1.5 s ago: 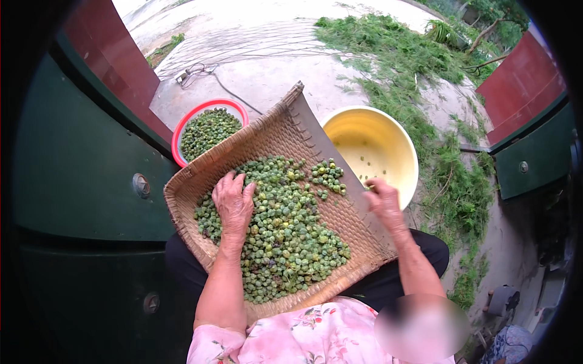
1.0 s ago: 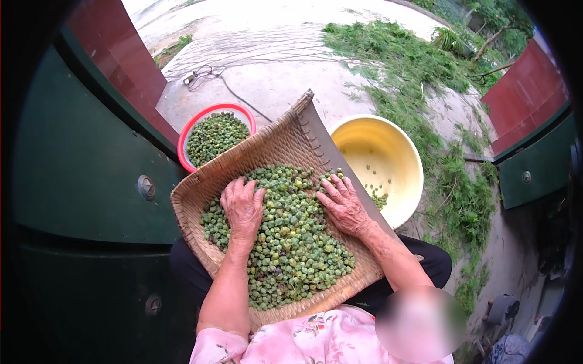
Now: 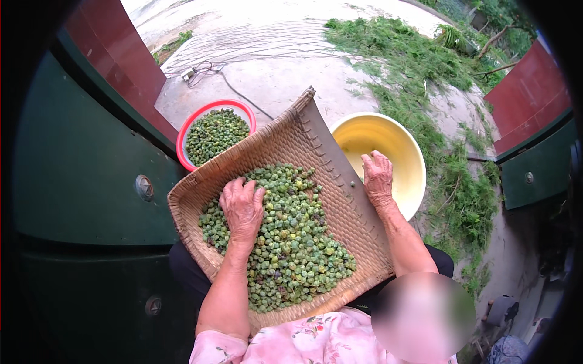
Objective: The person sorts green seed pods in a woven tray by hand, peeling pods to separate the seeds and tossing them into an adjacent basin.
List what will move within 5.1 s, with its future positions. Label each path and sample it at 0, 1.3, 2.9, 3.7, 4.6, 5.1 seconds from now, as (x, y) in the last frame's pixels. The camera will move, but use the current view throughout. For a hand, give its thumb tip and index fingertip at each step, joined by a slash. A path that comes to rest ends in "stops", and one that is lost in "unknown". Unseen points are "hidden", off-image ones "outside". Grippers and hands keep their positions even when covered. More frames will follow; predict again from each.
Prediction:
right hand: (363, 169)/(361, 157) (332, 185)/(326, 174) (340, 198)/(339, 183) (352, 189)/(353, 182) (345, 187)/(348, 183) (355, 187)/(351, 183)

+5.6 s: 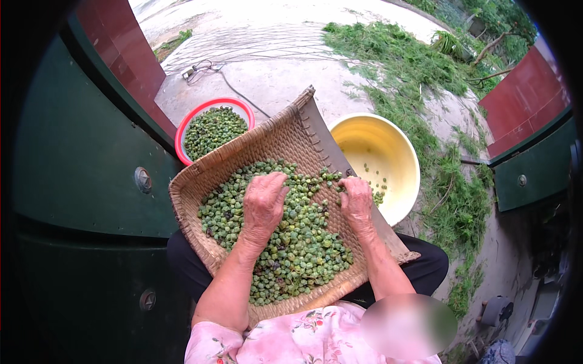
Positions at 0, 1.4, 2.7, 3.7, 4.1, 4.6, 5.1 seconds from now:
left hand: (286, 189)/(283, 175) (295, 198)/(295, 184) (288, 195)/(289, 184) (287, 193)/(289, 182) (285, 192)/(286, 182) (271, 184)/(273, 172) (274, 185)/(276, 176)
right hand: (343, 192)/(341, 182) (380, 195)/(377, 189) (348, 189)/(351, 186) (346, 193)/(349, 191) (441, 198)/(439, 195) (394, 190)/(395, 181) (353, 193)/(353, 187)

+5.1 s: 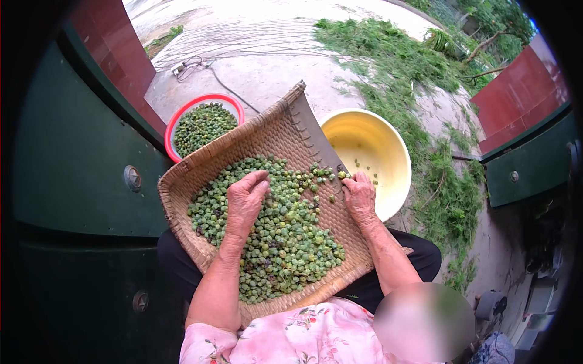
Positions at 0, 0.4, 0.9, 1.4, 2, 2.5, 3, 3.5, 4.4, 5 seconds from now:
handful of green seed pods: (322, 174) (322, 174) (322, 174) (322, 175) (331, 171) (331, 172) (335, 175) (338, 173) (338, 174) (364, 188)
left hand: (266, 182)/(267, 172) (266, 181)/(267, 172) (251, 172)/(252, 163) (251, 174)/(251, 164) (251, 174)/(251, 163) (251, 173)/(252, 165) (252, 174)/(253, 166) stops
right hand: (345, 189)/(344, 183) (356, 186)/(358, 184) (411, 190)/(413, 185) (314, 185)/(309, 178) (320, 177)/(314, 173) (323, 192)/(321, 187) (323, 203)/(317, 198) (324, 196)/(315, 186) (333, 195)/(331, 188) (324, 175)/(322, 161)

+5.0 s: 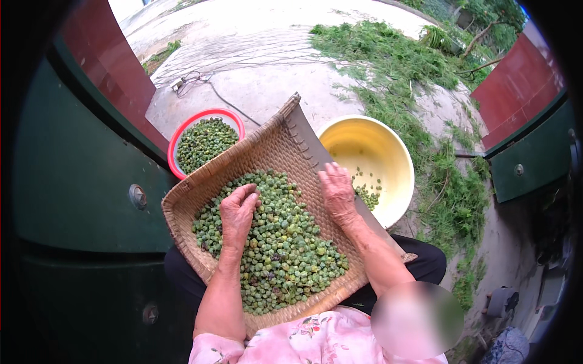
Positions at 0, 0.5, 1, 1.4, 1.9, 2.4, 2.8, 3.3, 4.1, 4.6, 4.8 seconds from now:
left hand: (254, 193)/(255, 185) (249, 190)/(250, 181) (265, 197)/(265, 184) outside outside outside outside outside outside outside outside
right hand: (326, 185)/(322, 172) (357, 188)/(355, 180) (360, 210)/(361, 201) (346, 225)/(347, 215) (344, 225)/(344, 218) (346, 218)/(345, 213) (339, 215)/(339, 209) (338, 216)/(338, 211) (340, 223)/(340, 219) (335, 235)/(334, 230) (329, 239)/(328, 234)

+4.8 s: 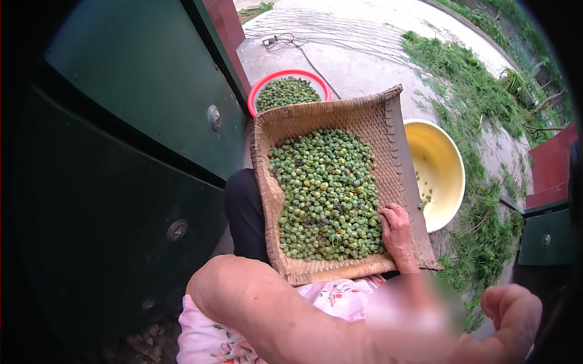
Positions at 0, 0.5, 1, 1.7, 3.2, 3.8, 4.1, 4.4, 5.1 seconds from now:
small green seed pod: hidden hidden hidden hidden (395, 218) (395, 218) (395, 218) (399, 216) (377, 214)
left hand: (475, 277)/(518, 261) (488, 293)/(525, 258) (487, 262)/(525, 234) (347, 198)/(354, 182) (330, 170)/(332, 159) (326, 165)/(330, 155) (328, 165)/(331, 153) (357, 184)/(362, 174) (374, 214)/(378, 216)
right hand: (382, 217)/(383, 212) (378, 217)/(379, 212) (377, 222)/(376, 216) (364, 208)/(366, 194) (415, 213)/(417, 202) (406, 214)/(407, 201) (414, 215)/(417, 204) (397, 222)/(398, 215) (381, 218)/(380, 207)

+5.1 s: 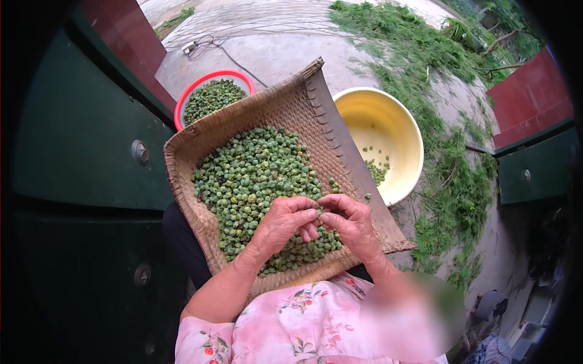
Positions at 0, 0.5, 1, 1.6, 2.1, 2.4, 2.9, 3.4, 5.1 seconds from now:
left hand: (316, 212)/(321, 212) (313, 209)/(318, 194) (288, 186)/(290, 173) (279, 178)/(281, 167) (236, 161)/(236, 151) (238, 162)/(238, 152) stops
right hand: (325, 215)/(321, 202) (428, 212)/(428, 205) (346, 191)/(347, 179) (357, 177)/(356, 168) (367, 195)/(364, 188) (362, 162)/(359, 155) (297, 186)/(296, 166) (318, 199)/(316, 182) (365, 183)/(362, 174)

